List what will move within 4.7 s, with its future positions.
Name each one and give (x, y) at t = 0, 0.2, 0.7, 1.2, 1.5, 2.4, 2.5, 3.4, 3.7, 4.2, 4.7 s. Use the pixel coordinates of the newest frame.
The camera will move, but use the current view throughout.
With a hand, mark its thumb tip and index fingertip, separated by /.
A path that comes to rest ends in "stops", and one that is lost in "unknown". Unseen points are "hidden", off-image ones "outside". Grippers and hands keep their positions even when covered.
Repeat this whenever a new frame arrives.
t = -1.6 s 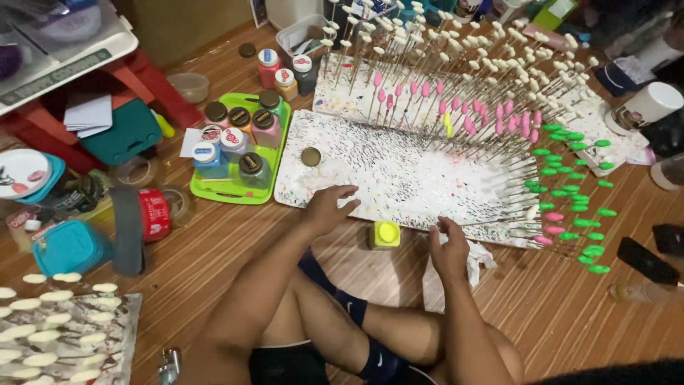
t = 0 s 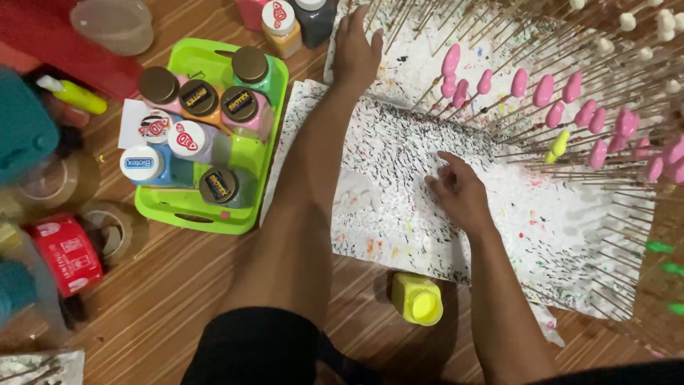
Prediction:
bunch of white-tipped sticks: hidden hidden hidden hidden hidden (400, 25) (406, 29) (415, 41) (408, 51) (394, 36) hidden
left hand: (378, 32)/(367, 7) (370, 22)/(349, 0) (367, 1)/outside outside/(371, 3) (384, 15)/outside (396, 32)/(400, 17) (419, 29)/(413, 18) (414, 40)/(415, 5) (411, 29)/(412, 24) (404, 30)/(407, 24) (413, 27)/(421, 34)
right hand: (430, 183)/(438, 156) (430, 185)/(436, 160) (429, 196)/(435, 169) (429, 191)/(434, 163) (432, 190)/(435, 162) (429, 189)/(434, 160) (431, 188)/(433, 158) (426, 182)/(435, 156) (417, 182)/(428, 148) (420, 196)/(429, 149) (416, 195)/(428, 149)

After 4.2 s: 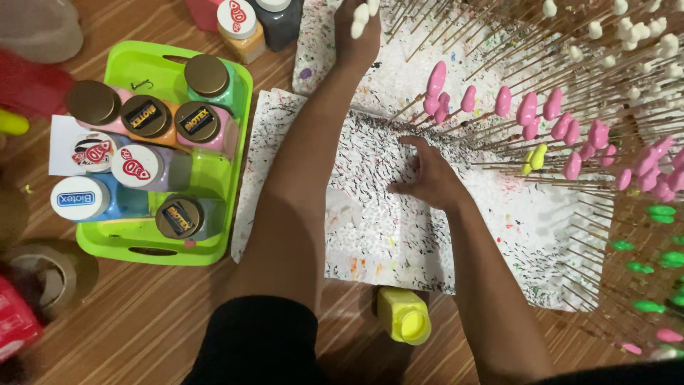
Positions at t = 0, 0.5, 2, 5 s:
bunch of white-tipped sticks: (363, 17) hidden hidden (381, 38)
left hand: (374, 11)/(377, 3) (384, 8)/(392, 15) (418, 7)/(411, 13) (377, 14)/(385, 29)

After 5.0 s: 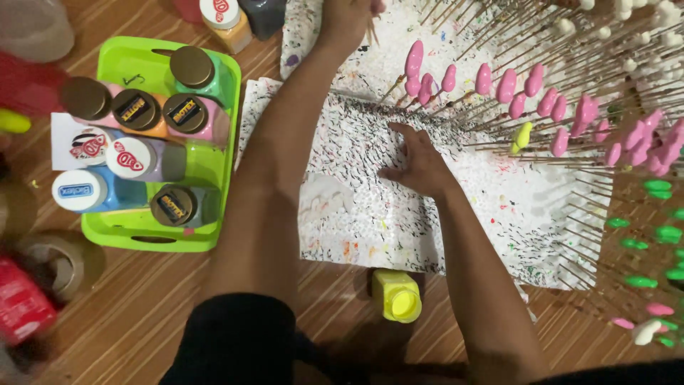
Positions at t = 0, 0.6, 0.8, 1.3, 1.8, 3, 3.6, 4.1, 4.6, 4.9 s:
bunch of white-tipped sticks: (369, 13) (296, 107) (310, 141) (313, 197) (303, 198) (322, 195) (316, 207) (321, 271) (314, 267) (314, 267)
left hand: outside/(372, 4) (318, 139)/(306, 125) (306, 172)/(294, 153) (287, 213)/(267, 199) (264, 215)/(253, 189) (281, 232)/(269, 205) (272, 238)/(268, 211) (288, 277)/(297, 246) (274, 235)/(272, 206) (303, 229)/(302, 204)
right hand: (385, 176)/(392, 127) (415, 214)/(426, 189) (443, 238)/(457, 216) (448, 243)/(459, 228) (451, 258)/(461, 240) (444, 235)/(455, 217) (437, 237)/(448, 219) (431, 246)/(442, 231) (435, 253)/(446, 240) (437, 261)/(445, 249)

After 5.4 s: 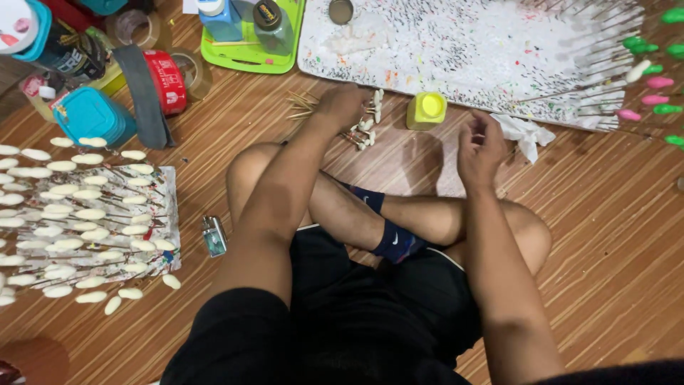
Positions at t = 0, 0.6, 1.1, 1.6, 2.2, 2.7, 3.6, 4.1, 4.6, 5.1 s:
bunch of white-tipped sticks: (358, 124) (333, 108) (334, 113) (336, 114) (335, 118) (354, 128) (362, 133) (348, 98) stops
left hand: (362, 109)/(365, 108) (378, 132)/(381, 115) (381, 115)/(376, 118) (382, 117)/(375, 118) (378, 114)/(370, 123) (354, 105)/(362, 98) (366, 131)/(367, 117) (388, 116)/(379, 105) (407, 115)/(401, 102) (392, 84)/(395, 82)
right hand: (464, 125)/(472, 111) (455, 124)/(463, 111) (452, 122)/(459, 108) (452, 124)/(460, 110) (453, 128)/(461, 113) (453, 129)/(462, 115) (456, 130)/(463, 117) (456, 129)/(465, 116) (450, 121)/(458, 105) (460, 119)/(469, 102)

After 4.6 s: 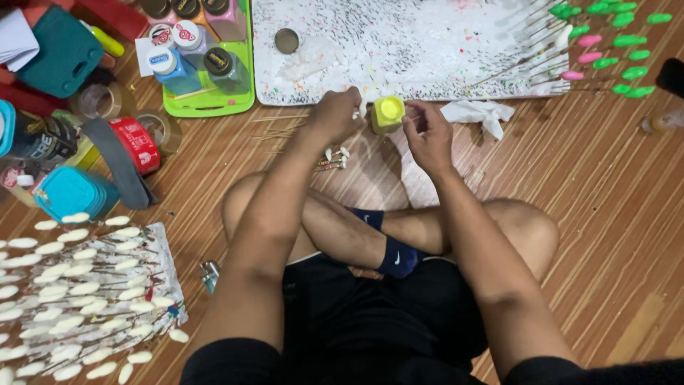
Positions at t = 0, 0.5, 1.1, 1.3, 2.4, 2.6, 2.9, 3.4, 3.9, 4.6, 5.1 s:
single stick with oval tip: hidden hidden hidden (352, 97) (415, 106) (409, 106) (406, 106) (405, 106) (406, 113) (402, 125) (401, 121)
left hand: (363, 120)/(355, 109) (336, 95)/(341, 92) (330, 118)/(325, 115) (357, 106)/(366, 90) (397, 148)/(402, 141) (391, 140)/(395, 140) (394, 144)/(392, 138) (385, 133)/(393, 131) (397, 109)/(405, 113) (402, 124)/(410, 126) (380, 131)/(367, 91)
right hand: (403, 119)/(406, 102) (412, 114)/(417, 97) (412, 118)/(417, 103) (397, 118)/(403, 101) (406, 101)/(402, 101) (398, 100)/(396, 100) (395, 100)/(393, 101) (395, 101)/(392, 99) (414, 113)/(412, 108) (402, 128)/(395, 111) (404, 132)/(397, 112)

